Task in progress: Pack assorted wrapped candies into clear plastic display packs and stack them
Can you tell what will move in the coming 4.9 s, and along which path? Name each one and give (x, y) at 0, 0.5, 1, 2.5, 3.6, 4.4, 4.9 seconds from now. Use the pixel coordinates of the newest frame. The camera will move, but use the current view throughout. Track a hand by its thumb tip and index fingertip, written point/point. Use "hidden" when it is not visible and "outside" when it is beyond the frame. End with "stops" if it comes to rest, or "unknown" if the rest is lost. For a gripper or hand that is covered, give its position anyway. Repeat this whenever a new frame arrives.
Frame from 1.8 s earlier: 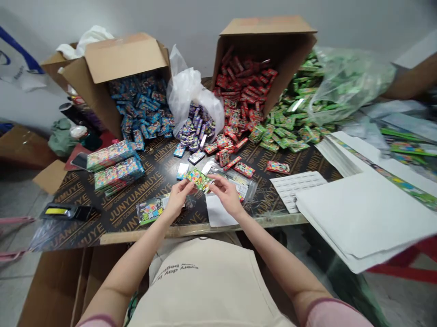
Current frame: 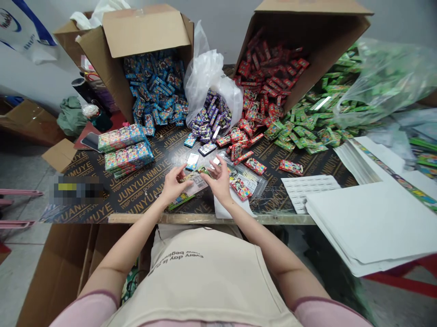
clear display pack with printed card: (186, 189) (198, 190) (199, 191) stops
left hand: (193, 182)/(190, 165) (188, 171)/(192, 173) (187, 167)/(194, 171) (203, 174)/(198, 176) (196, 176)/(204, 176) (197, 177)/(196, 180) (202, 177)/(196, 181)
right hand: (200, 173)/(212, 155) (202, 154)/(206, 150) (203, 163)/(212, 152) (207, 174)/(207, 171) (216, 183)/(216, 183) (198, 174)/(203, 175) (196, 175)/(201, 170)

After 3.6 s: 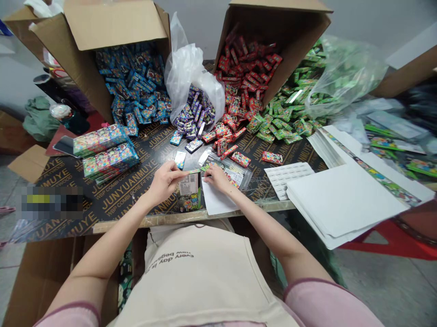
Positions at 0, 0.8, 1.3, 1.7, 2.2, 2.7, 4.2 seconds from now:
clear display pack with printed card: (189, 191) (189, 191) (189, 192) (174, 185) (163, 186) (171, 185) (184, 195)
left hand: (183, 175)/(191, 174) (183, 175)/(183, 178) (188, 175)/(183, 180) (163, 177)/(164, 163) (178, 205)/(187, 187) (176, 171)/(176, 165) (180, 186)/(187, 181)
right hand: (204, 179)/(205, 179) (184, 172)/(189, 173) (183, 174)/(187, 168) (208, 168)/(207, 166) (211, 175)/(209, 179) (208, 171)/(205, 169) (194, 159)/(200, 160)

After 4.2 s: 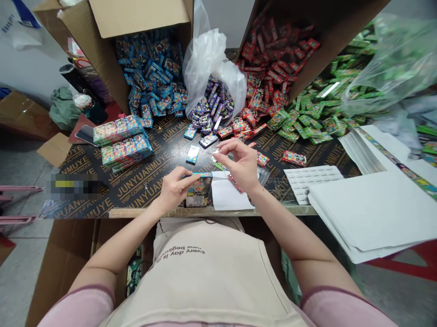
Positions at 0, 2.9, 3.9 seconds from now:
clear display pack with printed card: hidden (241, 166) (194, 187)
left hand: (195, 180)/(202, 176) (196, 175)/(197, 159) (184, 160)/(206, 171)
right hand: (213, 153)/(219, 155) (218, 163)/(217, 158) (206, 197)/(189, 192)

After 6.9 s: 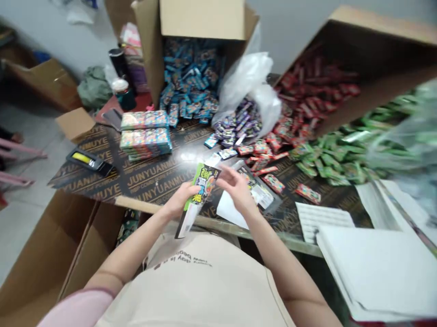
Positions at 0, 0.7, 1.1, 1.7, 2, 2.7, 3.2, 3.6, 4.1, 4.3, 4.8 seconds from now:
clear display pack with printed card: (197, 198) (210, 198) (218, 198) (227, 180) (226, 187) (218, 196) (222, 201) (222, 202) (222, 203) stops
left hand: (202, 189)/(210, 189) (220, 191)/(220, 192) (220, 184)/(201, 194) (219, 191)/(216, 182) (225, 184)/(222, 176) (217, 167)/(217, 171) (220, 176)/(221, 172) (226, 184)/(224, 180) (221, 187)/(222, 190) (221, 189)/(221, 193) (220, 194)/(216, 194)
right hand: (214, 180)/(217, 166) (231, 185)/(240, 164) (228, 179)/(225, 177) (228, 180)/(228, 174) (254, 169)/(232, 167) (232, 170)/(229, 169) (237, 176)/(233, 173) (234, 186)/(231, 183) (232, 187)/(229, 185) (234, 195)/(232, 188) (229, 201)/(225, 198)

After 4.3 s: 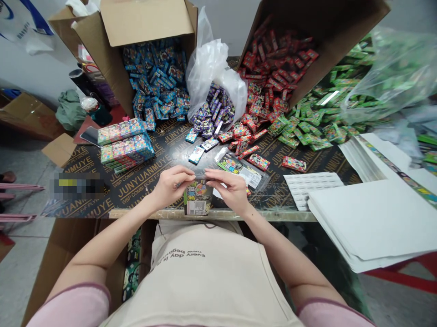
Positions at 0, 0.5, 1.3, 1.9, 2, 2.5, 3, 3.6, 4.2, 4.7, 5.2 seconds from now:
clear display pack with printed card: (197, 193) (195, 194) (170, 183) (170, 181) (171, 182) (173, 185) (170, 182) (161, 189) (161, 185) (170, 185) (173, 184)
blue wrapped candy: (196, 155) (196, 155) (198, 158) (199, 181) (199, 183) (198, 184) hidden hidden hidden hidden hidden
purple wrapped candy: (209, 144) (209, 144) (209, 144) (209, 144) (209, 144) (209, 144) (208, 143) (197, 165) (193, 180) (197, 185) hidden
left hand: (193, 180)/(196, 183) (194, 184)/(191, 185) (180, 199)/(185, 178) (188, 192)/(188, 160) (188, 194)/(189, 162) (190, 197)/(191, 164) (188, 191)/(184, 160) (179, 193)/(181, 173) (181, 190)/(179, 162) (187, 194)/(191, 166) (191, 191)/(186, 160)
right hand: (207, 182)/(203, 176) (204, 189)/(200, 186) (198, 167)/(196, 148) (204, 192)/(197, 171) (205, 193)/(196, 172) (200, 194)/(192, 172) (202, 150)/(207, 140) (197, 164)/(199, 153) (197, 188)/(189, 168) (201, 193)/(189, 173) (220, 170)/(227, 151)

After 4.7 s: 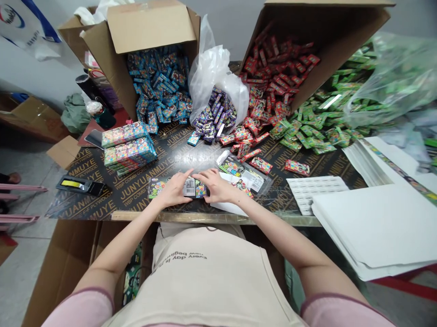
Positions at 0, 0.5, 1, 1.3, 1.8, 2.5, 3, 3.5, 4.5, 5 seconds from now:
clear display pack with printed card: (173, 188) (176, 187) (173, 190) (170, 191) (171, 188) (175, 187) (179, 189) (182, 187) (172, 189) (172, 189)
red wrapped candy: (261, 165) (261, 165) (240, 180) (200, 186) (206, 182) (201, 181) hidden hidden hidden hidden
green wrapped candy: hidden hidden hidden hidden hidden hidden hidden (287, 129) (209, 163) (204, 173)
left hand: (190, 197)/(193, 169) (194, 194)/(189, 163) (204, 191)/(198, 173) (203, 176)/(202, 181) (183, 198)/(182, 170) (188, 196)/(182, 163) (189, 193)/(188, 171) (189, 193)/(189, 172) (210, 168)/(205, 166) (201, 175)/(199, 175)
right hand: (204, 196)/(191, 176) (223, 173)/(229, 154) (242, 173)/(238, 167) (204, 197)/(210, 169) (207, 190)/(204, 172) (202, 191)/(205, 164) (266, 140)/(288, 129) (280, 125)/(291, 122) (205, 173)/(210, 145) (204, 184)/(205, 159)

